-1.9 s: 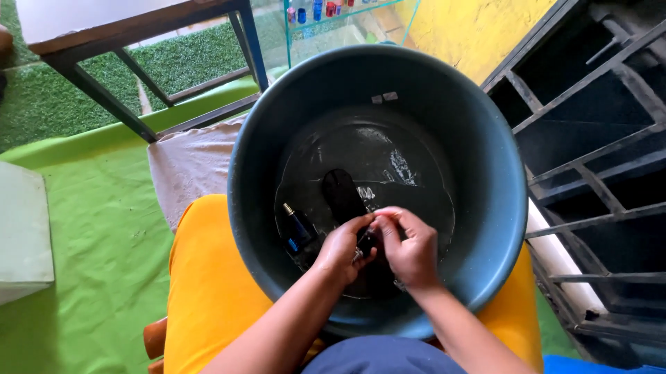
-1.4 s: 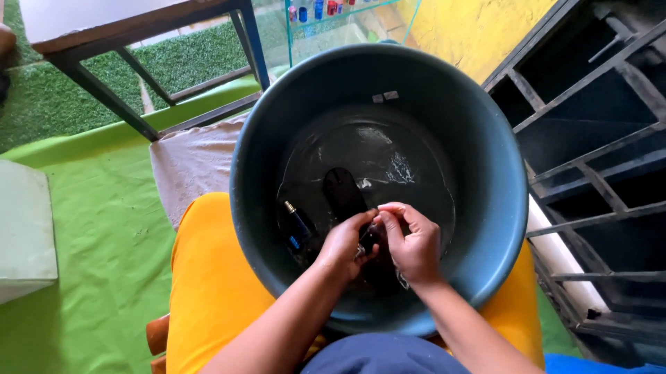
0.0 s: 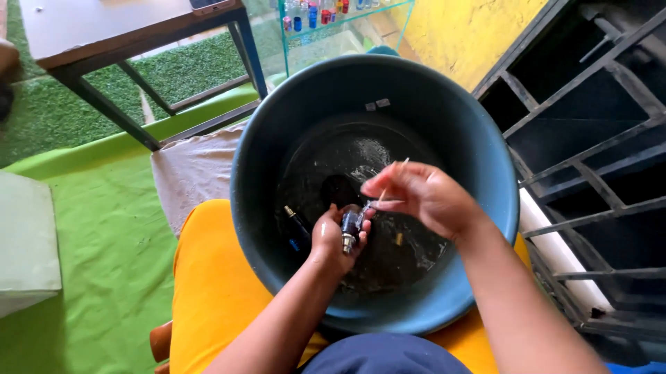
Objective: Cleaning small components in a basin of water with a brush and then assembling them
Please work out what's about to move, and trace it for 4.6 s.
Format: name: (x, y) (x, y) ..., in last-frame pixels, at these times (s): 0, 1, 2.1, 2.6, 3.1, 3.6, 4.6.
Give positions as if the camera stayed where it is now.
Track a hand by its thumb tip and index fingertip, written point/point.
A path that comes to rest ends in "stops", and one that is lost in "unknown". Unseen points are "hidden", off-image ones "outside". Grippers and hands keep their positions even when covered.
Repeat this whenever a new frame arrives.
small dark perfume bottle with silver nozzle: (350, 226) (358, 238) (355, 244) (362, 245) (353, 235) (355, 231) (355, 238)
thin wooden toothpick: (389, 185) hidden (355, 234) (367, 230) (361, 229) (356, 229) hidden
left hand: (333, 205)/(355, 206) (364, 225)/(359, 213) (347, 210)/(357, 213) (365, 209)/(370, 219) (340, 206)/(356, 211) (356, 197)/(363, 201) (368, 204)/(371, 214)
right hand: (389, 167)/(376, 182) (405, 182)/(399, 193) (372, 214)/(365, 228) (385, 206)/(376, 224) (373, 215)/(362, 224) (358, 232)/(357, 230) (362, 240)/(365, 246)

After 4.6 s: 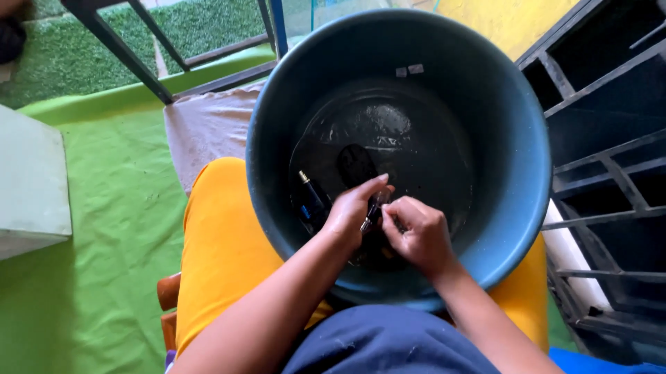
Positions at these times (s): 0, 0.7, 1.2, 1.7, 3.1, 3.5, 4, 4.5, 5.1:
small dark perfume bottle with silver nozzle: (373, 211) (373, 210) (373, 211) (351, 199) (367, 203) (375, 204) hidden hidden (374, 187)
black scrub brush with blue bristles: (356, 167) (356, 167) (356, 167) (356, 167) (387, 197) (394, 191) (379, 209) (378, 206) (429, 161)
left hand: (390, 177)/(392, 189) (391, 177)/(392, 187) (388, 177)/(389, 188) (342, 178)/(343, 172) (337, 159)/(381, 164) (379, 174)/(384, 166) (374, 174)/(378, 166) (369, 172)/(374, 168) (370, 163)/(377, 159)
right hand: (383, 213)/(385, 219) (387, 208)/(389, 213) (381, 213)/(382, 216) (385, 199)/(415, 160) (412, 219)/(403, 180) (411, 214)/(415, 184) (398, 230)/(399, 205) (399, 226)/(397, 204) (414, 183)/(433, 167)

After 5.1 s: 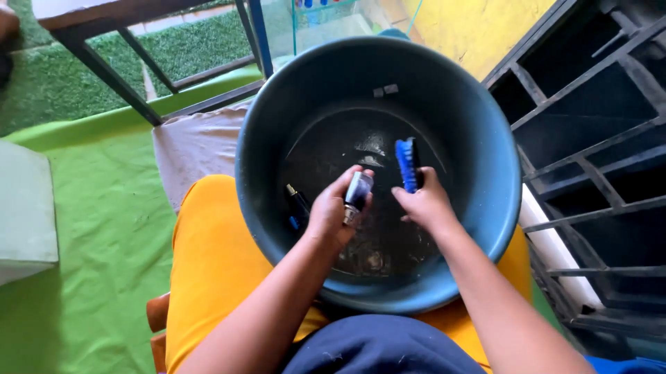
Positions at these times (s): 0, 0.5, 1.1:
black scrub brush with blue bristles: (408, 168) (366, 178) (348, 188)
left hand: (351, 172)/(359, 168) (346, 183)/(353, 182) (361, 180)/(367, 170)
right hand: (395, 190)/(412, 174) (358, 203)/(374, 159) (355, 218)/(354, 166)

